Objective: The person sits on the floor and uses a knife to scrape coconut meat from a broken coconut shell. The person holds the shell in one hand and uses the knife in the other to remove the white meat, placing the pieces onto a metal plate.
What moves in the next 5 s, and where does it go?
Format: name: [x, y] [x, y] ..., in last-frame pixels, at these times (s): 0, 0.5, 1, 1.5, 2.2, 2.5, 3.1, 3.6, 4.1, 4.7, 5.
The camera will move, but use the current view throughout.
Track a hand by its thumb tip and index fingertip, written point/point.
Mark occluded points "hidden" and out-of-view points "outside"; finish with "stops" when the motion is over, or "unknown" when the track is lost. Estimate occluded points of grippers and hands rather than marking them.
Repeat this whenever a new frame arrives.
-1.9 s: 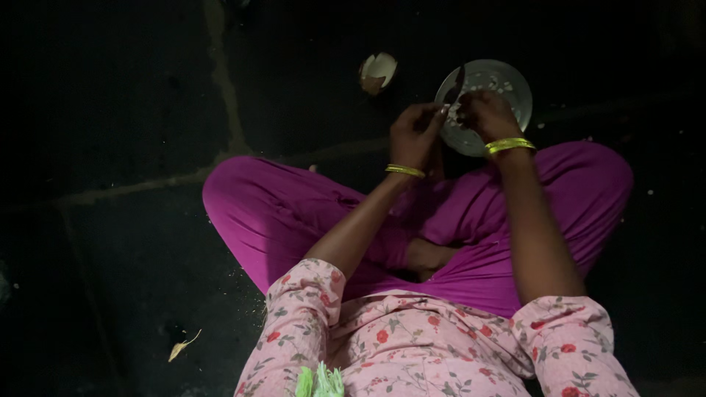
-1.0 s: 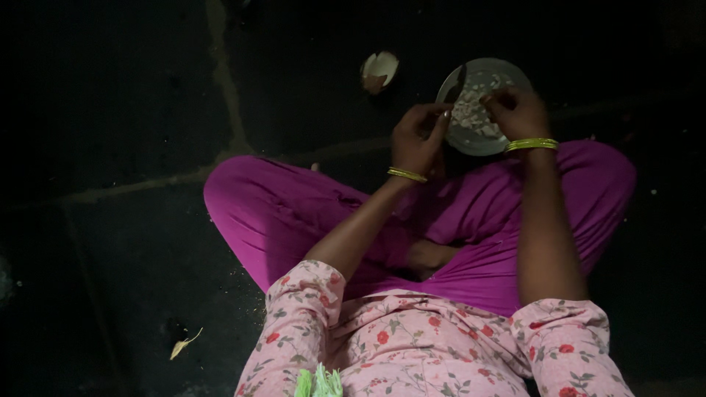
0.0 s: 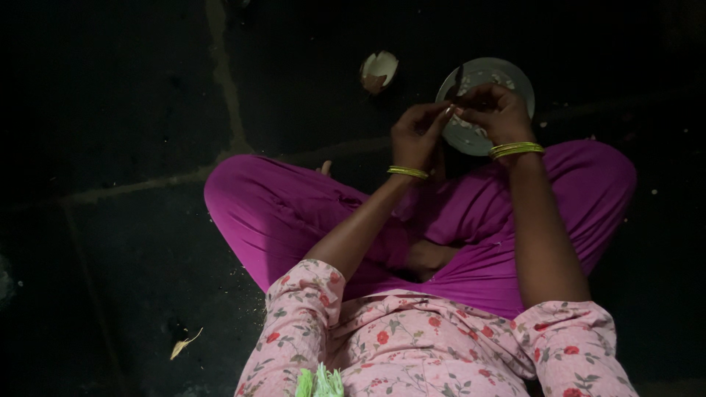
small coconut piece: hidden hidden hidden hidden hidden hidden hidden [488, 100] [458, 111] stops
right hand: [459, 112]/[465, 99] [459, 113]/[471, 102] [457, 111]/[479, 104] [457, 110]/[476, 102] [455, 110]/[471, 106] [462, 104]/[468, 96] [457, 113]/[458, 113] [489, 99]/[496, 97] [465, 119]/[468, 96] [462, 113]/[472, 91] [462, 110]/[472, 94]

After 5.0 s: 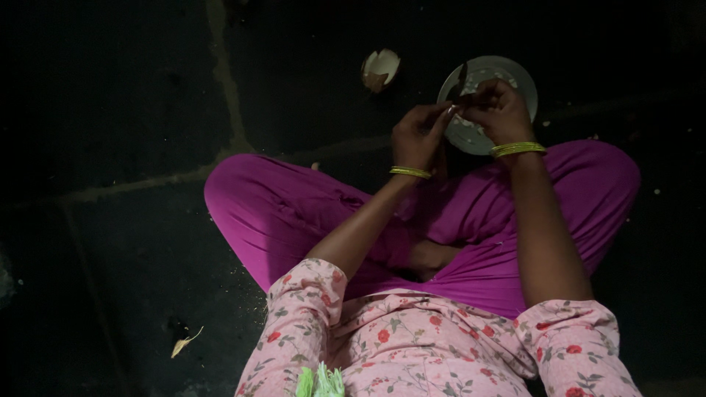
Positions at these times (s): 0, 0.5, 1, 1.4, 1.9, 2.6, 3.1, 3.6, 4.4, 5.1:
small coconut piece: hidden hidden hidden hidden [488, 98] [457, 104] [452, 105] [450, 104] [445, 106] [451, 115]
right hand: [463, 109]/[473, 93] [453, 108]/[474, 101] [473, 106]/[464, 102] [455, 114]/[456, 110] [490, 97]/[494, 98] [464, 109]/[471, 89] [459, 107]/[475, 90] [454, 109]/[475, 95] [446, 117]/[448, 106] [455, 115]/[453, 114]

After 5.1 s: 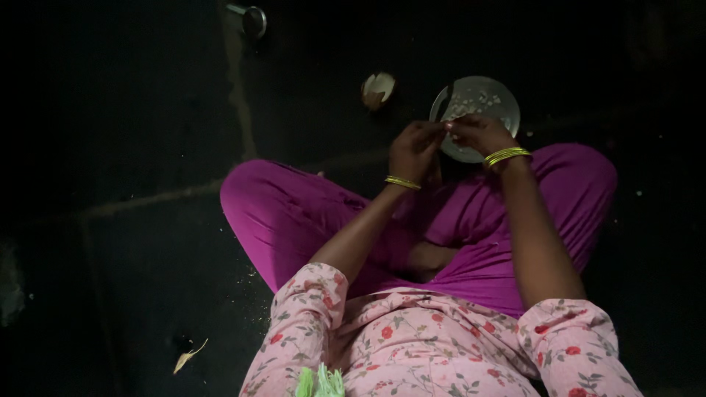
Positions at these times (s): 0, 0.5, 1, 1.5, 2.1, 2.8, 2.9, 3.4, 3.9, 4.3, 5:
small coconut piece: hidden [485, 116] [460, 147] [458, 136] [456, 126] [440, 127] stops
left hand: [441, 134]/[443, 126] [446, 160]/[414, 131] [432, 157]/[401, 129] [413, 146]/[381, 119] [430, 158]/[404, 132] [437, 133]/[433, 125] [436, 132]/[433, 124] [432, 133]/[432, 124] [430, 130]/[428, 123] [431, 133]/[428, 129] [431, 135]/[434, 124]
right hand: [452, 126]/[450, 126] [483, 116]/[486, 113] [458, 154]/[453, 143] [394, 231]/[381, 225] [455, 125]/[459, 114] [443, 132]/[446, 114] [445, 132]/[447, 114] [441, 131]/[447, 120] [438, 129]/[446, 121] [457, 122]/[448, 121] [441, 131]/[438, 129]

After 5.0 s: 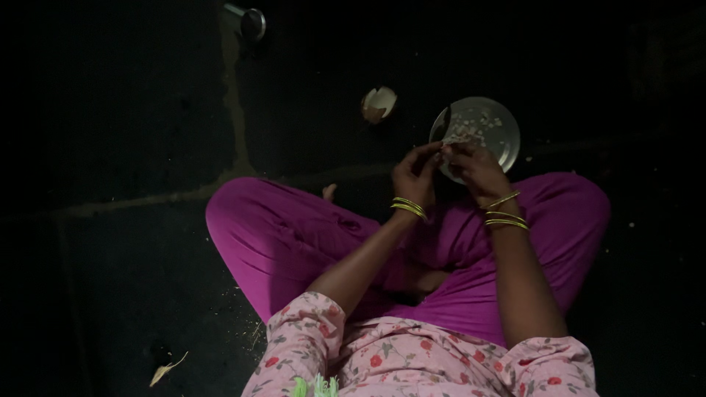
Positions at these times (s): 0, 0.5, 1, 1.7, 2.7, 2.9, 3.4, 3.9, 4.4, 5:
small coconut piece: hidden [493, 141] [462, 141] [447, 149] [442, 152] [439, 151] [441, 153] [441, 155] [450, 146] hidden
right hand: [446, 152]/[443, 149] [490, 135]/[491, 137] [457, 150]/[469, 130] [450, 154]/[454, 139] [446, 155]/[458, 146] [444, 156]/[456, 148] [452, 151]/[457, 140] [449, 149]/[439, 153] [455, 149]/[458, 147] [479, 133]/[479, 133]

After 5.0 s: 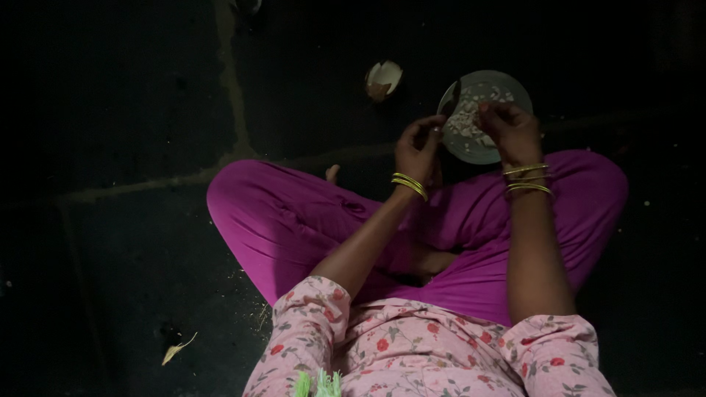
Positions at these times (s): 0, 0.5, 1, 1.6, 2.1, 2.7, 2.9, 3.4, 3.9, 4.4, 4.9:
small coconut piece: [480, 110] [466, 113] [448, 122] [447, 122] [445, 123] [450, 124] [447, 124] [452, 122] hidden hidden hidden
small coconut piece: hidden hidden hidden hidden hidden hidden hidden hidden [485, 114] [453, 120] [444, 120]
right hand: [483, 106]/[483, 106] [472, 112]/[466, 106] [453, 125]/[455, 113] [453, 123]/[453, 114] [449, 123]/[450, 115] [469, 119]/[459, 120] [452, 123]/[445, 128] [453, 126]/[453, 123] [485, 112]/[489, 110] [458, 125]/[462, 108] [452, 125]/[464, 114]

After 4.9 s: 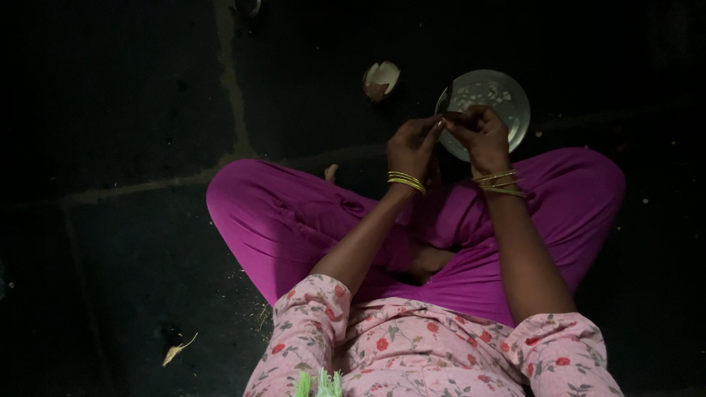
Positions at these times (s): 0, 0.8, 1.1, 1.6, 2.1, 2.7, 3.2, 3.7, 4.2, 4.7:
small coconut piece: hidden hidden hidden hidden hidden [485, 110] [460, 113] [460, 116] [446, 118] [446, 118]
right hand: [451, 125]/[463, 114] [448, 123]/[469, 126] [448, 125]/[467, 128] [462, 121]/[463, 118] [450, 121]/[446, 128] [486, 114]/[483, 108] [463, 115]/[468, 101] [461, 115]/[461, 108] [455, 120]/[454, 111] [453, 118]/[453, 110]

